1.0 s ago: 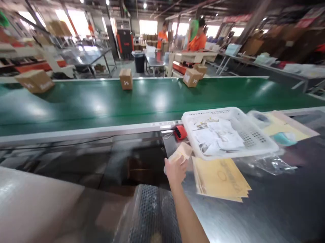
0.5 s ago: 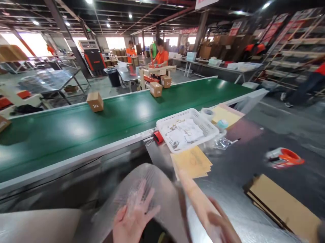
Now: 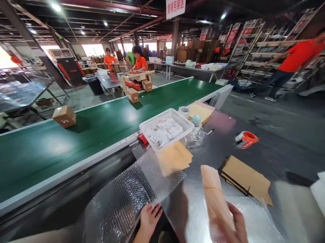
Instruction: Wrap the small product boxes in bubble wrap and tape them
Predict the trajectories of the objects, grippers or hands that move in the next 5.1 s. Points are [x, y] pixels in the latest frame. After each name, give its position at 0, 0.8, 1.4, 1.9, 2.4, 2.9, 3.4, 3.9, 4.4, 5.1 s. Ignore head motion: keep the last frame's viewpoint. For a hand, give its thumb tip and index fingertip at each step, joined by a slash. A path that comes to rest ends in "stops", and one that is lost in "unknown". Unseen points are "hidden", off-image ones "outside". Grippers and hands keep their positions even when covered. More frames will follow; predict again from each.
banded bundle of pale foam sleeves: [215, 199] [157, 178] stops
long bubble wrap strip: [133, 192] [129, 210] [163, 216] stops
bubble wrap sheet: [249, 219] [249, 219] outside outside outside outside outside outside outside outside
left hand: [151, 205]/[149, 206] [148, 220]/[153, 223] [223, 234]/[223, 221] outside/[205, 223] [222, 237]/[214, 231] outside [210, 238]/[208, 230] outside outside/[228, 235] outside
right hand: [219, 213]/[224, 203] [172, 202]/[169, 187] outside outside outside outside outside outside outside outside

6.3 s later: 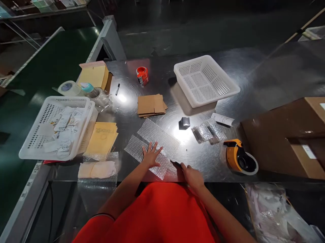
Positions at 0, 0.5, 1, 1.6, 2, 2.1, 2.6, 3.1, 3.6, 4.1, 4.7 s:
bubble wrap sheet: [156, 146] [160, 142] [164, 134] [163, 141] [164, 144] [164, 143] [162, 138] [162, 139] [162, 140] [161, 133] [161, 132]
narrow bubble wrap piece: hidden [142, 152] [138, 154] [126, 136] stops
black utility knife: [179, 167] [211, 161] stops
small black box: [185, 123] [185, 123] [185, 123] [184, 124] [180, 127] [172, 137] [164, 143] stops
left hand: [159, 166]/[162, 147] [159, 166]/[163, 145] [146, 169]/[144, 150] [164, 167]/[166, 159] [166, 171]/[169, 165] [166, 172]/[169, 166] [167, 169]/[168, 164] [168, 167]/[168, 166] [166, 173]/[168, 166] [161, 146]/[163, 142] [158, 142]/[160, 141]
right hand: [187, 171]/[181, 165] [184, 162]/[180, 154] [170, 153]/[165, 145] [182, 131]/[183, 122] [178, 129]/[178, 124] [173, 137]/[172, 131] [164, 145]/[162, 136] [167, 148]/[161, 139] [166, 149]/[160, 140] [164, 140]/[160, 140] [167, 143]/[164, 141]

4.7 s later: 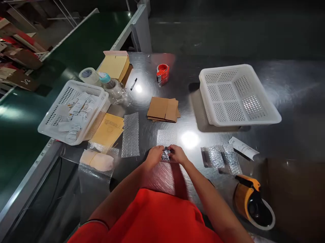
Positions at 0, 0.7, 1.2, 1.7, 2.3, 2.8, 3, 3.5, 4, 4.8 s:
bubble wrap sheet: [167, 142] [165, 145] [164, 154] [166, 155] [166, 154] [165, 154] [165, 153] [166, 149] [166, 145] hidden
small black box: [166, 154] [165, 156] [165, 158] [166, 158] [166, 156] [165, 155] [165, 154] [166, 149] [166, 146] [171, 146]
left hand: [161, 151]/[163, 151] [167, 162]/[169, 160] [167, 162]/[167, 163] [166, 163]/[168, 162] [162, 162]/[166, 160] [162, 161]/[165, 161] [162, 160]/[164, 161] [163, 148]/[167, 146] [166, 148]/[168, 142] [166, 147]/[167, 145]
right hand: [170, 155]/[167, 152] [170, 134]/[167, 129] [167, 157]/[165, 159] [168, 161]/[163, 161] [169, 164]/[162, 162] [167, 164]/[163, 160] [167, 160]/[163, 156] [170, 150]/[165, 144] [169, 148]/[167, 142] [240, 203]/[241, 208]

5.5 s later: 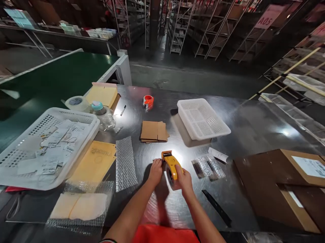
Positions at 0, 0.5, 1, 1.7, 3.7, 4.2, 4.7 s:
small black box: [162, 164] [161, 162] [162, 162] [165, 159] [156, 146] [158, 168] [162, 168]
yellow tape dispenser: [172, 169] [171, 171] [170, 173] [169, 178] [168, 152] [174, 177] [175, 179]
left hand: [161, 165]/[165, 165] [159, 163]/[163, 156] [158, 164]/[162, 151] [159, 163]/[163, 153] [162, 151]/[163, 144] [159, 172]/[162, 162] [162, 177]/[164, 159]
right hand: [176, 164]/[174, 172] [173, 167]/[173, 176] [173, 170]/[172, 179] [173, 178]/[170, 187] [171, 152]/[170, 160] [178, 179]/[176, 186] [180, 181]/[178, 187]

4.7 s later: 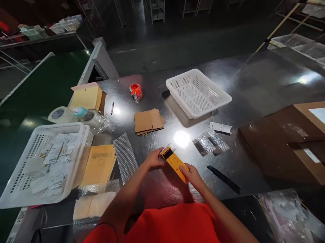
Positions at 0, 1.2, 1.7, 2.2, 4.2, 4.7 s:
narrow bubble wrap piece: [125, 157] [125, 157] [125, 157] [125, 157] [125, 157] [143, 159]
small black box: [162, 155] [167, 154] [166, 161] [165, 169] [180, 178] [211, 167]
yellow tape dispenser: [175, 164] [188, 175] [183, 170] [189, 181] [247, 172] [247, 172]
right hand: [179, 166]/[180, 171] [191, 176]/[193, 182] [188, 169]/[188, 176] [192, 175]/[198, 185] [185, 179]/[176, 165] [210, 170]/[211, 162]

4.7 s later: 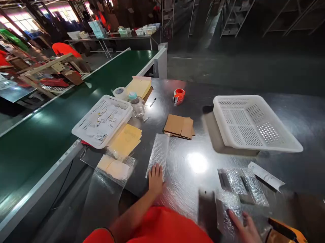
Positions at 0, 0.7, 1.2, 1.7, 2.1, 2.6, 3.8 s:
narrow bubble wrap piece: [158, 157] [172, 177] [172, 177] [173, 177] [173, 175] [175, 173] [174, 162]
small black box: [229, 211] [256, 231] stops
flat dark box in bubble sleeve: [233, 182] [172, 174] [170, 172] [170, 174] [169, 172] [169, 174] [172, 175]
left hand: [165, 181]/[161, 168] [174, 207]/[177, 194] [173, 208]/[173, 203] [172, 209]/[173, 203] [172, 208]/[172, 206] [175, 205]/[174, 202] [172, 168]/[172, 170]
right hand: [229, 210]/[233, 205] [174, 174]/[173, 166] [178, 179]/[174, 169] [177, 180]/[173, 171] [175, 181]/[172, 171] [178, 178]/[172, 176] [177, 174]/[175, 174]

